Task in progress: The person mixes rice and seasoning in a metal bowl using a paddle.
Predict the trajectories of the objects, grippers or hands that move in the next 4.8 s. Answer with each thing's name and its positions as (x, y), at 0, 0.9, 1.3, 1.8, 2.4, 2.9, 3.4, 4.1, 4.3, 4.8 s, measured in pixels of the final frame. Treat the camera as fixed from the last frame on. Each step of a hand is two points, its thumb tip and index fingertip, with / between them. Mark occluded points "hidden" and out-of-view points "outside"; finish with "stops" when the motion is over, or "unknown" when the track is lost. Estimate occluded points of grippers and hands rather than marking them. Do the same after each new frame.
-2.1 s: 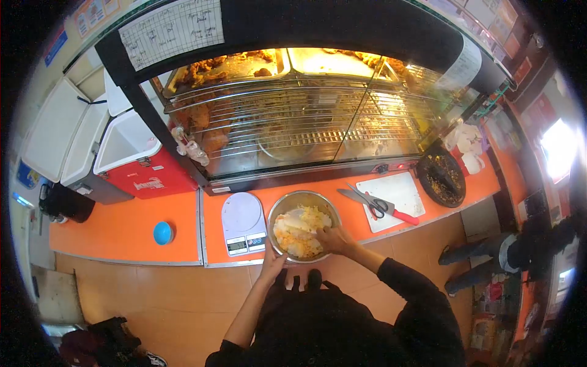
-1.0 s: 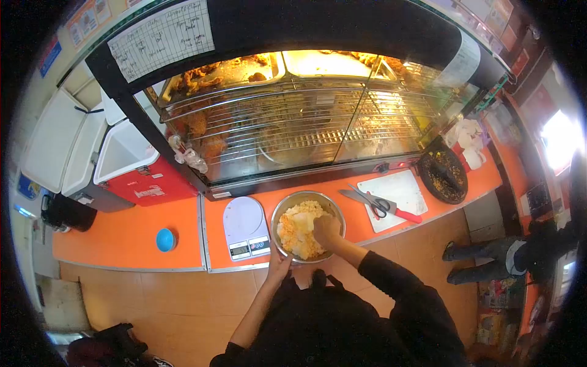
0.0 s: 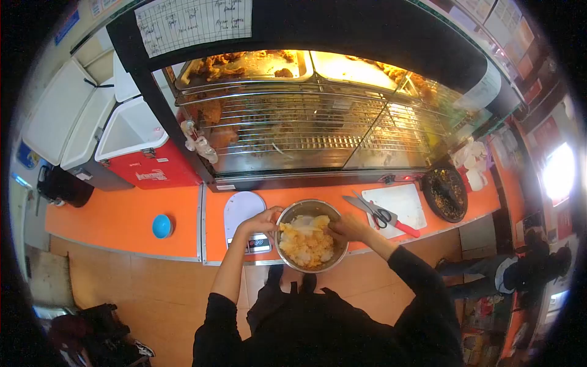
cream plastic rice paddle: (322, 222) (312, 233) (312, 233) (309, 220) (319, 237) (320, 238) (323, 215) (320, 243) (325, 231) (308, 236)
left hand: (278, 229)/(285, 213) (290, 262)/(280, 246) (294, 261)/(280, 243) (290, 256)/(279, 237) (288, 254)/(279, 235) (289, 257)/(280, 238) (287, 250)/(280, 229) (280, 236)/(282, 220) (278, 243)/(275, 228) (285, 257)/(274, 235)
right hand: (328, 233)/(337, 230) (326, 235)/(328, 235) (327, 239)/(330, 239) (326, 236)/(327, 232) (337, 240)/(344, 245) (326, 238)/(329, 237) (332, 220)/(338, 218) (341, 247)/(344, 240) (346, 238)/(352, 233) (317, 232)/(322, 232)

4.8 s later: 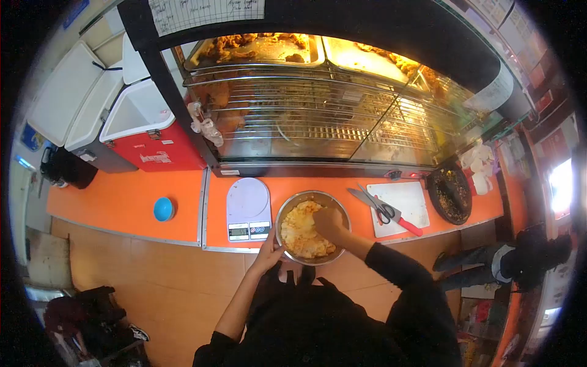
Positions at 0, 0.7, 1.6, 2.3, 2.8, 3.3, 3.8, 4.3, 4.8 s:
cream plastic rice paddle: (310, 227) (311, 222) (309, 229) (309, 221) (333, 208) (311, 235) (315, 236) (312, 236) (325, 216)
left hand: (285, 246)/(276, 223) (286, 245)/(279, 227) (285, 246)/(280, 230) (287, 246)/(279, 230) (287, 247)/(278, 228) (281, 240)/(278, 220) (289, 247)/(281, 229) (290, 250)/(281, 231) (296, 251)/(280, 231)
right hand: (319, 223)/(325, 223) (327, 229)/(330, 230) (319, 241)/(320, 243) (317, 220)/(317, 220) (341, 222)/(345, 223) (330, 245)/(335, 240) (327, 243)/(333, 243) (321, 238)/(324, 239) (336, 223)/(337, 225)

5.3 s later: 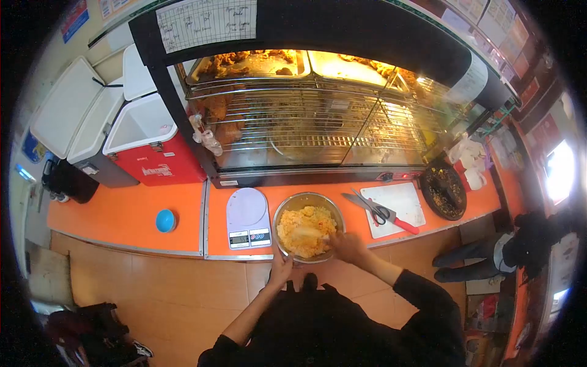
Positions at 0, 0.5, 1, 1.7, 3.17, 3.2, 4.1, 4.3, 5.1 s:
cream plastic rice paddle: (311, 233) (303, 214) (322, 212) (304, 233) (319, 207) (316, 205) (318, 227) (311, 236) (296, 221)
left hand: (294, 254)/(279, 235) (293, 255)/(280, 237) (296, 252)/(284, 235) (289, 250)/(279, 231) (283, 237)/(280, 216) (282, 235)/(280, 214) (282, 244)/(278, 228) (286, 248)/(280, 231) (289, 249)/(280, 232)
right hand: (329, 244)/(336, 241) (314, 220)/(317, 219) (327, 218)/(329, 218) (321, 248)/(325, 244) (333, 212)/(337, 214) (331, 211)/(336, 213) (332, 232)/(341, 233) (326, 240)/(330, 243) (306, 235)/(307, 234)

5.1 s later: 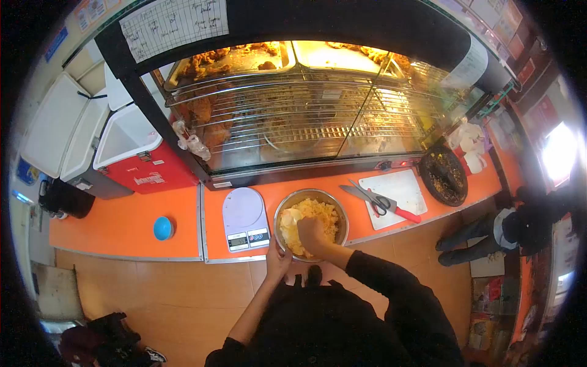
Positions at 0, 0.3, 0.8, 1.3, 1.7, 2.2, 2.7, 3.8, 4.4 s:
cream plastic rice paddle: (293, 218) (314, 212) (296, 210) (321, 227) (312, 231) (303, 231) (316, 215) (316, 236) (314, 218)
left hand: (289, 249)/(278, 232) (283, 246)/(273, 228) (272, 234)/(275, 212) (274, 235)/(273, 220) (278, 245)/(271, 226) (283, 246)/(274, 229) (284, 249)/(276, 232) (291, 250)/(278, 231) (291, 249)/(279, 231)
right hand: (305, 233)/(306, 231) (322, 216)/(325, 215) (298, 209)/(311, 208) (338, 230)/(347, 226) (323, 229)/(327, 232) (315, 232)/(324, 232) (331, 224)/(332, 225) (329, 238)/(339, 241) (323, 220)/(326, 220)

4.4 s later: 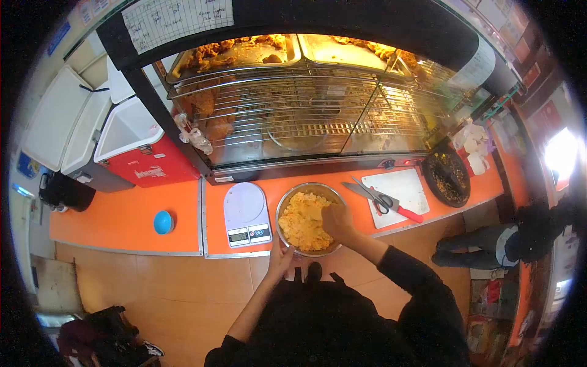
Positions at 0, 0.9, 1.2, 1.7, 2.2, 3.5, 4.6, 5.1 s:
metal bowl of seasoned rice: (313, 219) (314, 220) (314, 219) (315, 219) (315, 219) (322, 217) stops
cream plastic rice paddle: (316, 215) (324, 201) (305, 215) (330, 219) (309, 213) (338, 210) (330, 231) (330, 217)
left hand: (292, 246)/(281, 227) (291, 245)/(282, 224) (288, 243)/(280, 222) (290, 246)/(279, 224) (295, 248)/(277, 227) (286, 212)/(286, 213) (291, 225)/(288, 225) (291, 227)/(287, 226)
right hand: (325, 217)/(328, 217) (335, 206)/(337, 207) (322, 225)/(326, 223) (349, 224)/(356, 221) (321, 222)/(325, 222) (349, 218)/(360, 223) (330, 242)/(335, 250) (349, 224)/(352, 227)

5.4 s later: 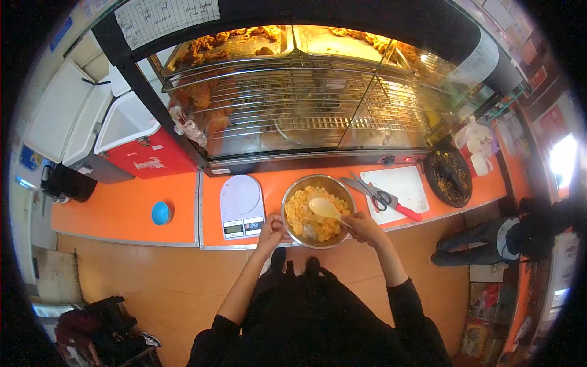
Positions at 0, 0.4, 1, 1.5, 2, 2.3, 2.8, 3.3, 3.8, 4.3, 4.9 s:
cream plastic rice paddle: (327, 209) (323, 222) (318, 213) (311, 214) (311, 212) (319, 191) (322, 210) (313, 210) (316, 219) (301, 214) (325, 209)
left hand: (286, 226)/(282, 221) (289, 226)/(285, 223) (289, 227)/(285, 222) (289, 227)/(285, 222) (290, 228)/(284, 223) (290, 226)/(284, 207) (287, 227)/(281, 207) (288, 225)/(280, 205) (289, 228)/(282, 208) (291, 232)/(282, 213) (291, 233)/(283, 213)
right hand: (344, 218)/(342, 225) (332, 231)/(335, 228) (325, 220)/(328, 221) (318, 224)/(320, 225) (317, 222)/(320, 223) (332, 204)/(334, 203) (340, 226)/(342, 224) (322, 213)/(324, 212) (328, 233)/(331, 235) (319, 223)/(322, 227) (336, 220)/(339, 229)

